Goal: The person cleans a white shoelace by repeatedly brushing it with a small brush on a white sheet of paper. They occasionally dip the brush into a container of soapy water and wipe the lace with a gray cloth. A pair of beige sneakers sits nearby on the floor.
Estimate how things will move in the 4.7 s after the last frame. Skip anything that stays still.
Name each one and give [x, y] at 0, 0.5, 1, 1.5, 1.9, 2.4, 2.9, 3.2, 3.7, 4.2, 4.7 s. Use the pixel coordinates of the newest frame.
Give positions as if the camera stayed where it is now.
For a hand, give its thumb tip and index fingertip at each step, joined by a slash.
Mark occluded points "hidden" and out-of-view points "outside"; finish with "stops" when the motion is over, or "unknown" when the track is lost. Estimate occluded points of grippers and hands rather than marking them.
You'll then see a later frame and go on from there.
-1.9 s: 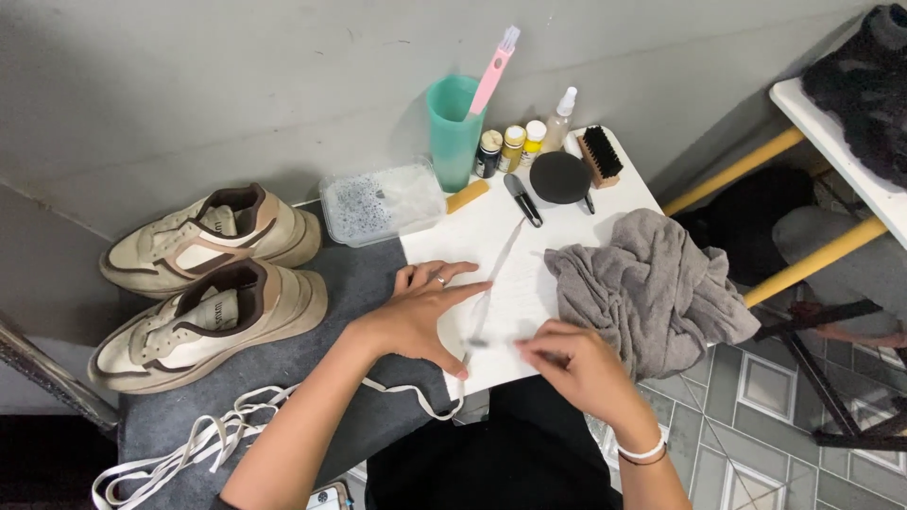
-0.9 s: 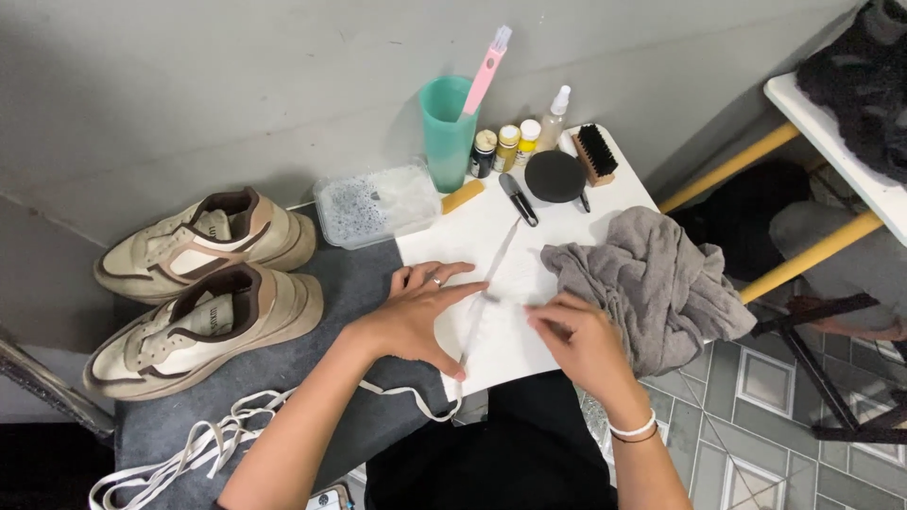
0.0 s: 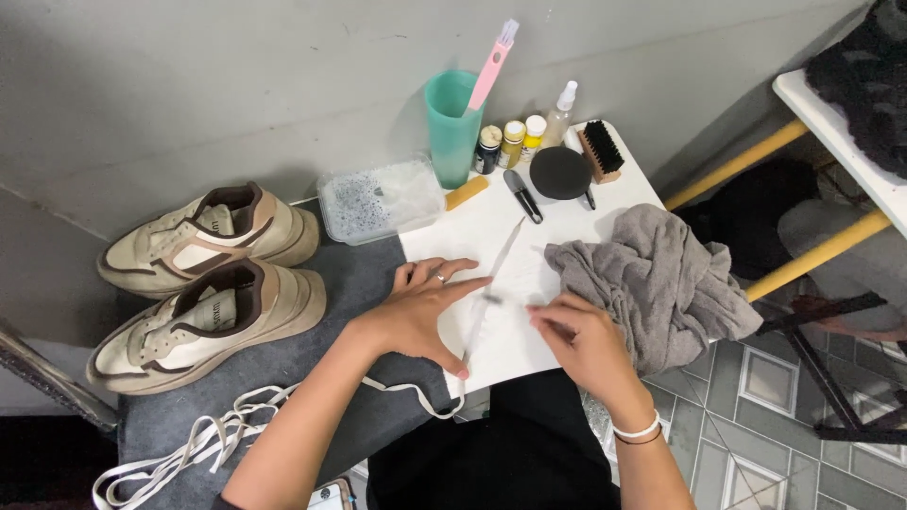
small clear toothbrush with dark bristles: [529, 310] [522, 321] [520, 326] [529, 306] [528, 306] [526, 319] [518, 340] [525, 328] [522, 335] [513, 347] [518, 343]
right hand: [541, 326]/[526, 322] [536, 335]/[523, 332] [537, 339]/[519, 335] [544, 321]/[526, 313] [539, 320]/[524, 312] [540, 332]/[524, 325] [533, 350]/[517, 350] [538, 344]/[522, 342] [528, 347]/[516, 335] [522, 362]/[508, 351] [532, 356]/[517, 354]

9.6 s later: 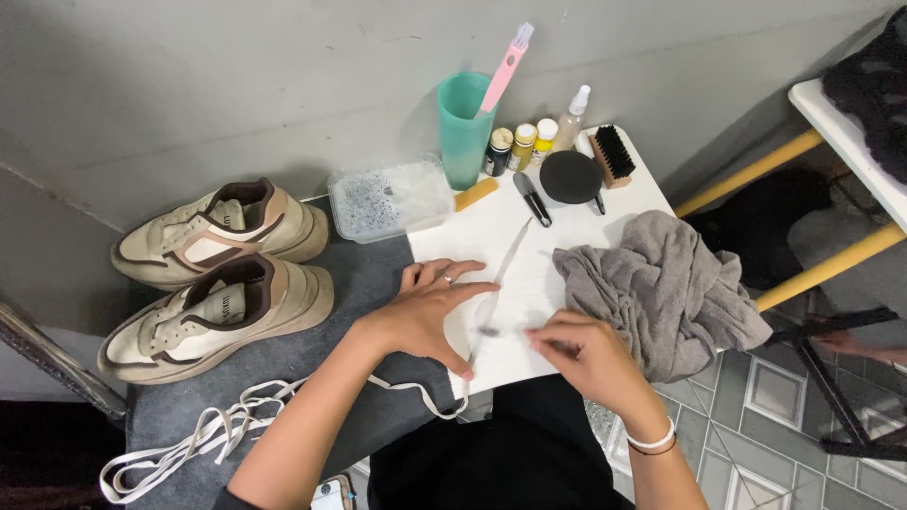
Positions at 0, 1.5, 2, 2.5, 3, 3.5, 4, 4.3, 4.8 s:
small clear toothbrush with dark bristles: [527, 334] [527, 336] [534, 322] [540, 320] [528, 337] [526, 341] [531, 326] [525, 342] [523, 339]
right hand: [541, 348]/[525, 347] [542, 346]/[526, 343] [546, 337]/[531, 331] [552, 333]/[533, 330] [541, 350]/[526, 352] [540, 353]/[524, 354] [544, 340]/[532, 341] [539, 355]/[529, 359] [537, 353]/[523, 354]

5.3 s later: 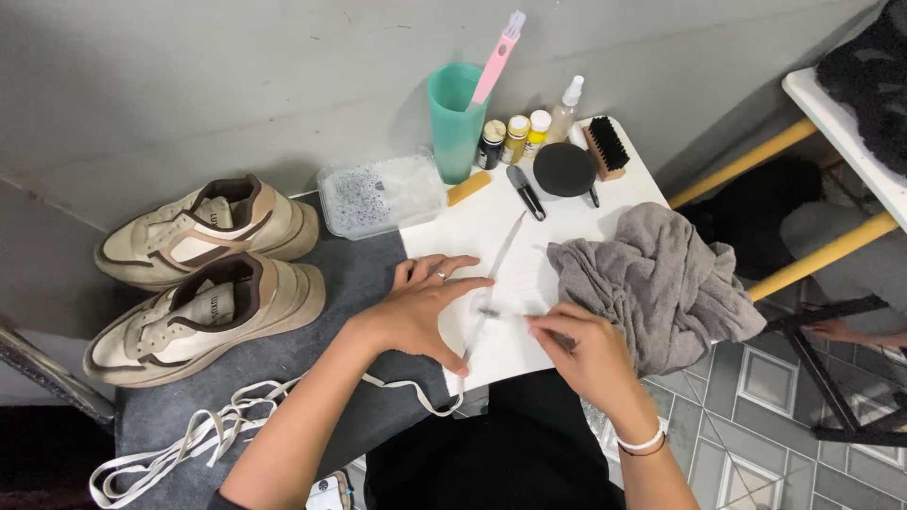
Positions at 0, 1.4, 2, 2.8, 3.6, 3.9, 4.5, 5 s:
small clear toothbrush with dark bristles: [526, 319] [522, 333] [527, 329] [521, 338] [532, 324] [523, 336] [524, 330] [519, 337]
right hand: [539, 332]/[525, 333] [533, 351]/[521, 353] [540, 342]/[528, 343] [535, 352]/[523, 351] [543, 339]/[531, 340] [532, 350]/[519, 337] [535, 346]/[524, 345] [533, 351]/[521, 349]

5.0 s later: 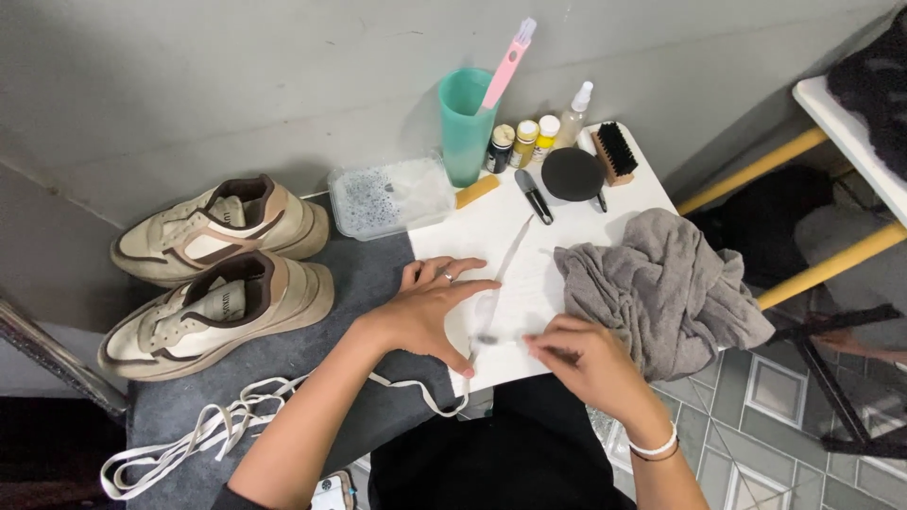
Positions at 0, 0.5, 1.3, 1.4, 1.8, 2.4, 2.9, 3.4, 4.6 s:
small clear toothbrush with dark bristles: [524, 340] [534, 328] [532, 330] [539, 316] [531, 324] [529, 334] [530, 331] [539, 315] [536, 310]
right hand: [538, 353]/[527, 352] [546, 342]/[531, 340] [545, 344]/[531, 345] [551, 330]/[536, 327] [544, 339]/[530, 335] [541, 347]/[530, 344] [540, 345]/[528, 343] [548, 330]/[539, 327] [550, 325]/[533, 315]

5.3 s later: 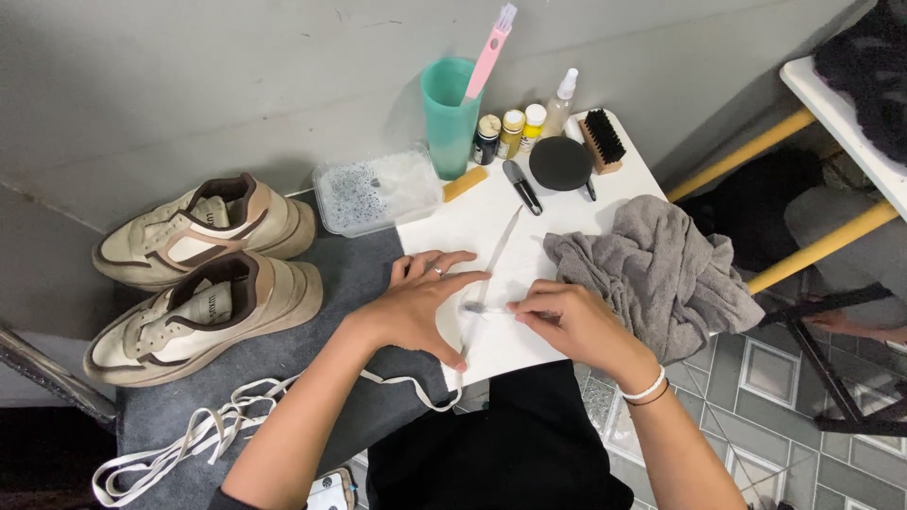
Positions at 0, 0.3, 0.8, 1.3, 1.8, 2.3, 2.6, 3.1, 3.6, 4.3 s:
small clear toothbrush with dark bristles: [512, 310] [513, 323] [503, 221] [472, 186] [484, 180] [531, 247] [534, 309] [525, 302] [501, 324] [520, 344]
right hand: [526, 315]/[511, 320] [523, 326]/[510, 332] [515, 223]/[502, 216] [479, 189]/[461, 182] [501, 183]/[486, 181] [543, 259]/[530, 246] [547, 324]/[533, 313] [540, 315]/[528, 308] [519, 326]/[505, 329] [534, 360]/[516, 347]

